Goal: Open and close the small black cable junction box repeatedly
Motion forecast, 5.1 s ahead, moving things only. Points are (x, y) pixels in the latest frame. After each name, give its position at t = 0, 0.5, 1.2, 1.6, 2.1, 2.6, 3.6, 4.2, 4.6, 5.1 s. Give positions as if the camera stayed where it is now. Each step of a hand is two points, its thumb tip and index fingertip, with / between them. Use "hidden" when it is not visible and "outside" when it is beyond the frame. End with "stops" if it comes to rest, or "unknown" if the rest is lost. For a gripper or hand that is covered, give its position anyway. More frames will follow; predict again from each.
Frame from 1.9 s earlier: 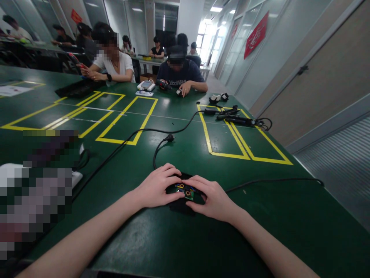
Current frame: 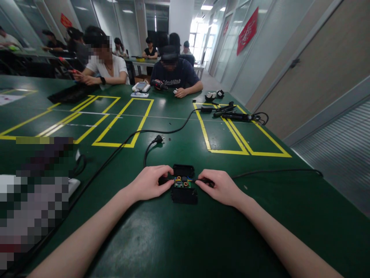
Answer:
black junction box lid: (184, 170) (184, 170) (184, 170) (184, 170) (184, 170) (184, 170) (183, 172) (184, 174) (184, 177) (183, 185)
left hand: (172, 181)/(173, 178) (170, 187)/(171, 190) (170, 186)/(171, 186) (172, 183)/(169, 190) (172, 182)/(171, 187) (172, 183)/(174, 184) (173, 178)/(175, 180) (172, 177)/(173, 176) (170, 175)/(175, 174) (171, 172)/(174, 181)
right hand: (196, 181)/(199, 184) (200, 182)/(202, 190) (196, 186)/(196, 188) (197, 186)/(197, 190) (196, 183)/(201, 191) (196, 186)/(200, 193) (194, 177)/(187, 166) (194, 178)/(190, 170) (194, 180)/(189, 173) (193, 193)/(191, 186)

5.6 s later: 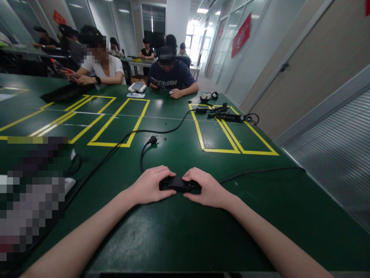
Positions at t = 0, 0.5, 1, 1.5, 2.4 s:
right hand: (185, 194)/(184, 185) (182, 194)/(179, 183) (181, 193)/(179, 183) (183, 190)/(178, 180) (182, 189)/(178, 178)

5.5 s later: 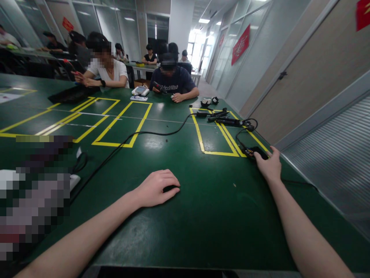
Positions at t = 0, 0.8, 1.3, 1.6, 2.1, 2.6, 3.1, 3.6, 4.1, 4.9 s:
small black junction box with circuit board: (256, 154) (255, 155) (256, 154) (257, 155) (239, 164) (216, 177) (186, 193) (187, 190) (187, 189) (184, 192)
left hand: (179, 190)/(181, 190) (179, 190)/(181, 191) (179, 190)/(181, 191) (179, 190)/(181, 191) (179, 191)/(181, 191) (180, 190)/(181, 191) (182, 199)/(180, 187) (180, 196)/(180, 187) (180, 195)/(181, 186) (180, 210)/(184, 177)
right hand: (254, 152)/(267, 146) (249, 154)/(250, 154) (249, 154)/(251, 151) (248, 153)/(252, 151) unknown

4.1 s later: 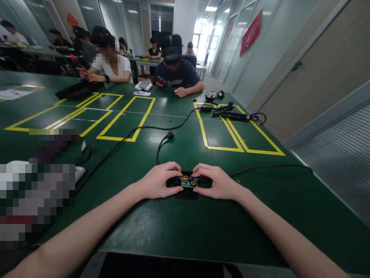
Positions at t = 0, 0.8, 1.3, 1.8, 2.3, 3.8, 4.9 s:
small black junction box with circuit board: (188, 184) (186, 186) (184, 181) (183, 181) (183, 181) (184, 177) (183, 176)
black junction box lid: (187, 174) (185, 169) (183, 165) (181, 164) (183, 164) stops
left hand: (182, 189)/(183, 180) (181, 204)/(185, 171) (181, 205)/(184, 172) (180, 183)/(183, 172) (174, 173)/(181, 169) (172, 166)/(167, 173) (171, 175)/(168, 176)
right hand: (193, 189)/(192, 181) (190, 192)/(188, 185) (188, 183)/(186, 175) (190, 184)/(182, 170) (191, 180)/(182, 169) (199, 169)/(201, 175) (197, 176)/(199, 180)

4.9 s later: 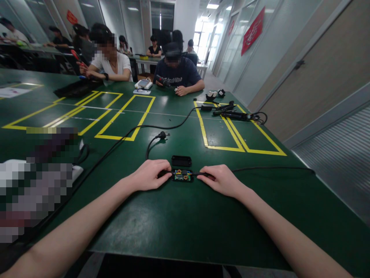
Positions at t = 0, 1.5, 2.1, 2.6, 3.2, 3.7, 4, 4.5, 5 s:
black junction box lid: (182, 161) (182, 161) (182, 163) (184, 164) (185, 164) (186, 165) (186, 167) (186, 175) (185, 176)
left hand: (170, 174)/(168, 176) (177, 178)/(172, 179) (179, 184)/(177, 177) (178, 183)/(182, 169) (179, 183)/(183, 172) (179, 182)/(182, 174) (177, 180)/(173, 173) (178, 182)/(184, 171) (177, 180)/(185, 172)
right hand: (197, 176)/(199, 180) (196, 171)/(197, 178) (196, 172)/(185, 170) (193, 170)/(189, 173) (193, 170)/(189, 160) (194, 171)/(191, 162) (194, 172)/(190, 168) (191, 186)/(192, 177) (187, 186)/(185, 176)

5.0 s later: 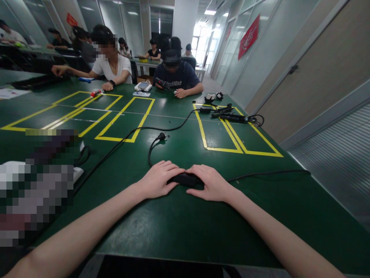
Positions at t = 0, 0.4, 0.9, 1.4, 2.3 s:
left hand: (177, 182)/(185, 173) (180, 184)/(183, 176) (184, 188)/(185, 176) (186, 188)/(182, 181) (187, 188)/(180, 181)
right hand: (187, 187)/(185, 177) (187, 186)/(185, 179) (186, 188)/(184, 179) (194, 184)/(186, 179) (189, 191)/(183, 176)

